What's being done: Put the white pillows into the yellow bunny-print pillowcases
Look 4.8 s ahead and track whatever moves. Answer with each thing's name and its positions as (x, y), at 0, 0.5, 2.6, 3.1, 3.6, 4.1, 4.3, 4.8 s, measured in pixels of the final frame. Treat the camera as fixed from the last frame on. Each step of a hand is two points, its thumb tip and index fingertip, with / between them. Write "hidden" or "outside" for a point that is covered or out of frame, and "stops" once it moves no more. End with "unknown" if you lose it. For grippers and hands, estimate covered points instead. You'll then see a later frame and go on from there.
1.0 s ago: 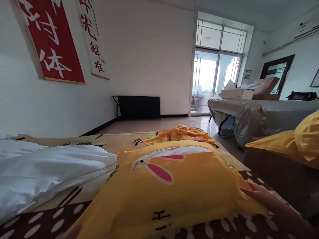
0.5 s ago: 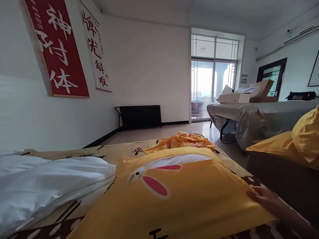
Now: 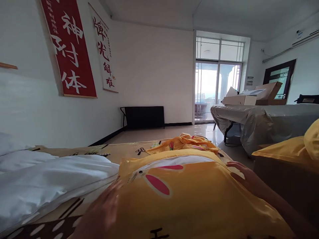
pillow in yellow bunny-print pillowcase: (177, 198) (175, 184) (176, 168) (171, 157) (171, 162) (171, 161) (172, 159) (173, 161)
left hand: (124, 192)/(130, 182) (144, 171)/(136, 180) unknown
right hand: (231, 173)/(226, 168) (209, 164)/(216, 172) (201, 146)/(207, 151) (208, 148)/(211, 154) (205, 152)/(207, 155) (155, 177)/(153, 178) (154, 176)/(152, 177) (155, 175)/(148, 174)

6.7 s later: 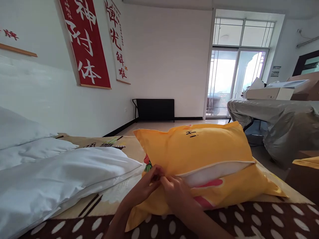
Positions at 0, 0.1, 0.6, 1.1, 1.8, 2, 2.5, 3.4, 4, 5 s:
pillow in yellow bunny-print pillowcase: (199, 167) (200, 168) (198, 169) (198, 168) (198, 167) (199, 167) (207, 165) (202, 164) (202, 167) (200, 163)
left hand: (164, 178)/(162, 178) (164, 178)/(162, 178) (165, 180)/(164, 182) (174, 180)/(175, 182) (174, 180)/(171, 189) (173, 181)/(170, 189) (209, 180)/(214, 180) (208, 173)/(208, 178) (211, 177)/(212, 181) (234, 173)/(235, 174)
right hand: (170, 187)/(163, 186) (171, 188)/(163, 186) (182, 184)/(177, 187) (184, 182)/(179, 184) (201, 177)/(201, 181) (210, 178)/(210, 183) (214, 180)/(214, 184) (222, 170)/(219, 173) (242, 173)/(240, 178) (251, 171)/(249, 174)

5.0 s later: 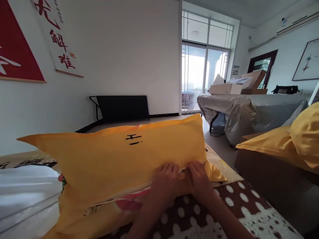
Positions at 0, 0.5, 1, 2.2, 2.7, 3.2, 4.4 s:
pillow in yellow bunny-print pillowcase: (134, 174) (133, 173) (132, 173) (133, 176) (132, 178) (135, 179) (122, 203)
left hand: (173, 176)/(176, 176) (175, 176)/(177, 177) (176, 176)/(177, 178) (178, 183)/(181, 182) (174, 183)/(178, 184) (109, 205)/(117, 200) (10, 209)/(20, 171)
right hand: (188, 170)/(186, 174) (187, 170)/(186, 175) (200, 163)/(200, 166) (208, 166)/(210, 172) (190, 181)/(184, 171) (186, 173)/(186, 179) (223, 136)/(220, 138)

